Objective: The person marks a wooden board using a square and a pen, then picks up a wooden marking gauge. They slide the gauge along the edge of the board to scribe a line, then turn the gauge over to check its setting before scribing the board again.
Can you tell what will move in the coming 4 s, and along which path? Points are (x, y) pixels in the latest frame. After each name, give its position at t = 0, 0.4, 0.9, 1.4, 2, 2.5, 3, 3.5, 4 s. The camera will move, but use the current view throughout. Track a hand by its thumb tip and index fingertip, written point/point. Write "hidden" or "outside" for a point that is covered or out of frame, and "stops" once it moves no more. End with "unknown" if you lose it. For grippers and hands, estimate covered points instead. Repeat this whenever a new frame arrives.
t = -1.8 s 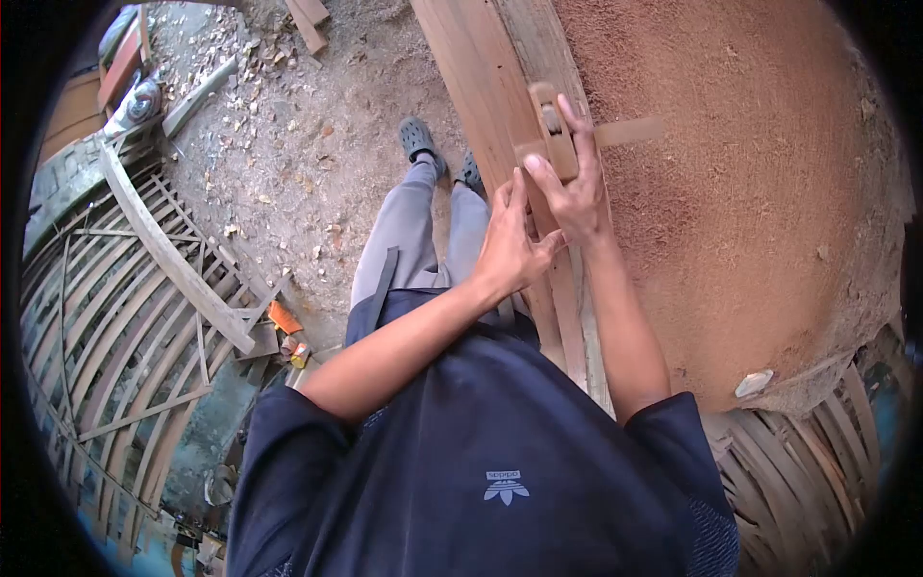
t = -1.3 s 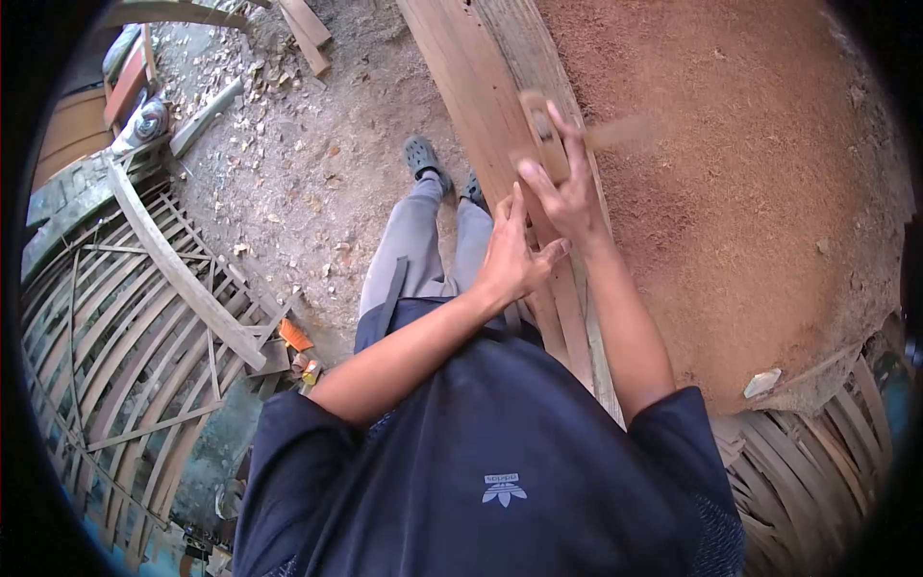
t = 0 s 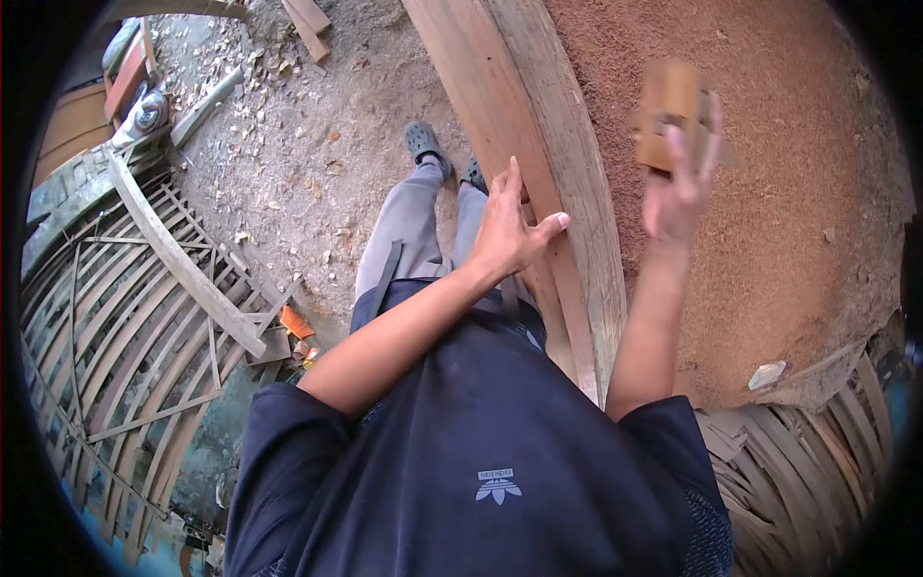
wooden marking gauge: (672, 117) (701, 182) (660, 234) (511, 335) (455, 337) (304, 200) (148, 178) (126, 357) (273, 363)
left hand: (565, 223)/(507, 161) (566, 223)/(505, 160) (545, 226)/(488, 169) (515, 333)/(516, 249) (458, 345)/(457, 246) (206, 133)/(322, 186) unknown
right hand: (663, 129)/(702, 93) (706, 192)/(737, 171) (659, 258)/(697, 206) (497, 370)/(514, 312) (447, 381)/(450, 308) (332, 478)/(301, 402) (289, 534)/outside (259, 524)/(197, 480) (493, 367)/(377, 321)

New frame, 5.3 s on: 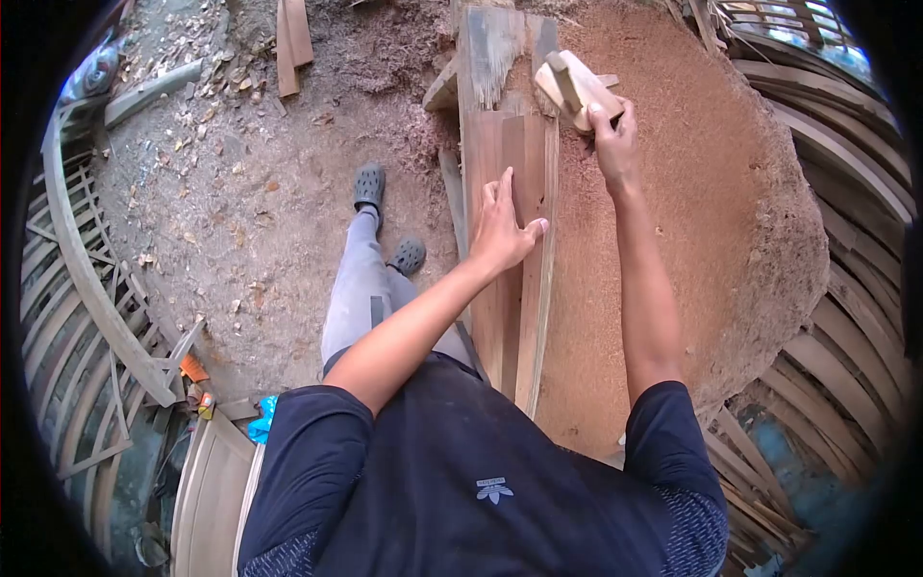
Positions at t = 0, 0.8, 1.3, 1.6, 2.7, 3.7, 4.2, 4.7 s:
wooden marking gauge: (577, 91) (573, 81) (572, 76) (606, 104) (603, 333) (690, 381) (678, 370) (584, 374)
left hand: (541, 224)/(503, 169) (542, 222)/(504, 167) (542, 224)/(504, 170) (543, 223)/(504, 169) (622, 294)/(617, 325) (747, 326)/(710, 336) (703, 371)/(712, 330) (585, 381)/(598, 322)
right hand: (589, 109)/(599, 100) (583, 99)/(589, 91) (585, 91)/(598, 82) (633, 118)/(615, 119) (678, 394)/(718, 391) (722, 407)/(744, 399) (697, 463)/(736, 453) (580, 401)/(619, 366)

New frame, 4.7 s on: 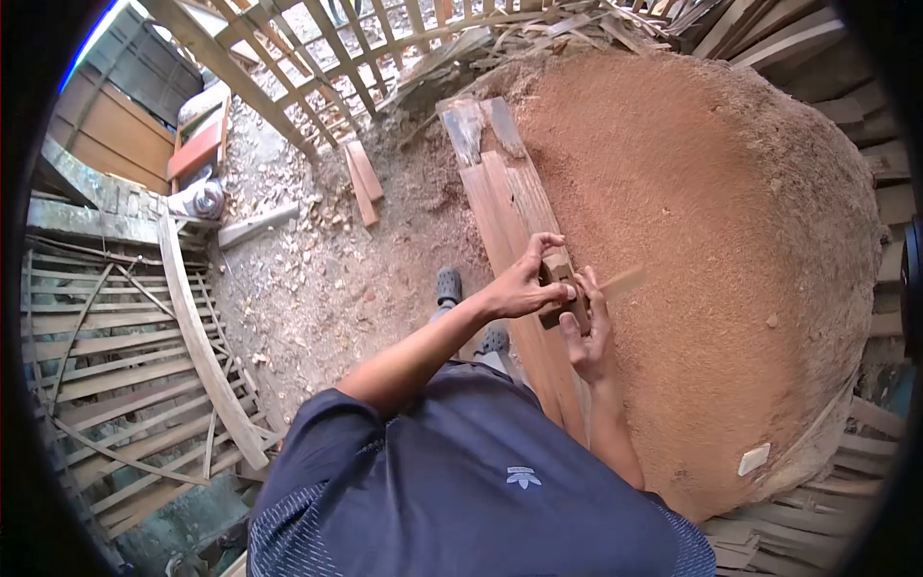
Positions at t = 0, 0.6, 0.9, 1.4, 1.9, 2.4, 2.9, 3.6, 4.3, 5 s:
wooden marking gauge: (565, 288) (529, 184) (513, 168) (514, 171) (514, 173) (511, 167) (511, 166) (508, 157) (514, 173) (506, 156)
left hand: (568, 294)/(562, 245) (536, 253)/(498, 216) (536, 246)/(498, 218) (534, 246)/(499, 216) (533, 248)/(499, 217) stops
right hand: (567, 312)/(599, 274) (520, 194)/(534, 168) (501, 181)/(512, 154) (501, 180)/(513, 154) (499, 181)/(512, 156) (496, 177)/(509, 147) stops

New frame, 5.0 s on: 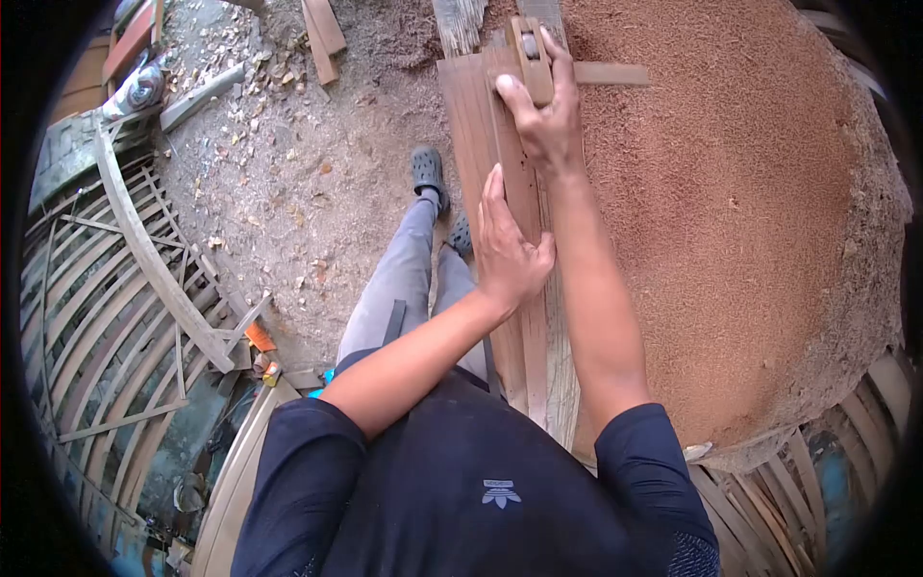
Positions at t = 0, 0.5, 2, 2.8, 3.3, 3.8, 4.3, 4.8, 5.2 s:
wooden marking gauge: (532, 61) (533, 60) (542, 105) (716, 226) (662, 419) (522, 519) (418, 538) (398, 537) (435, 540)
left hand: (543, 237)/(494, 175) (543, 235)/(497, 174) (541, 227)/(495, 167) (541, 229)/(494, 168) (522, 254)/(473, 183) (304, 295)/(282, 270) (371, 365)/(371, 336) (389, 388)/(385, 364) (491, 512)/(497, 496)
right hand: (506, 94)/(543, 49) (506, 95)/(543, 49) (509, 123)/(544, 77) (728, 252)/(743, 215) (660, 440)/(672, 409) (508, 531)/(522, 518) (414, 545)/(423, 537) (396, 543)/(403, 540) (433, 545)/(439, 541)

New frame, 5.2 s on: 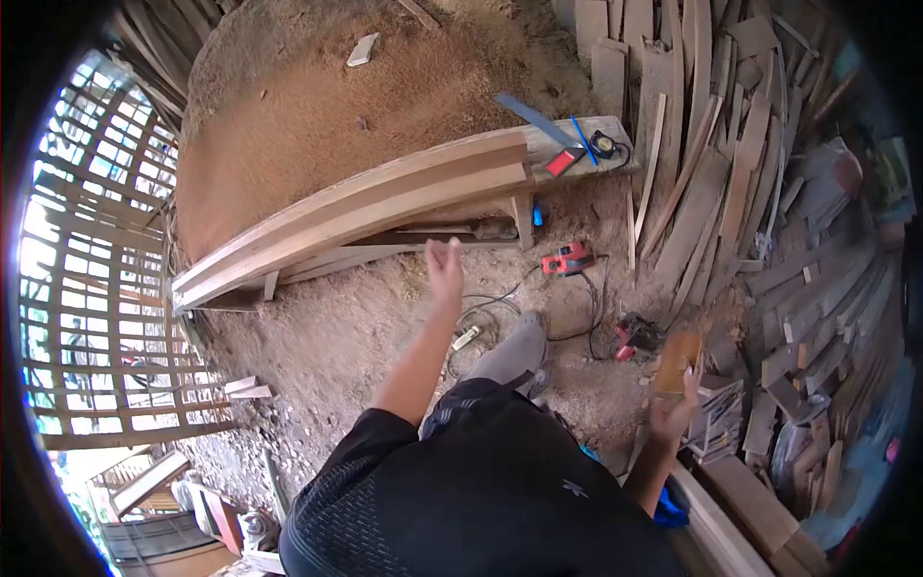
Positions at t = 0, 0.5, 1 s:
wooden marking gauge: (678, 364) (693, 225) (617, 95)
left hand: (455, 242)/(434, 239) (410, 152)/(391, 200) (413, 170)/(390, 201)
right hand: (691, 371)/(694, 352) (706, 226)/(698, 215) (624, 93)/(616, 84)

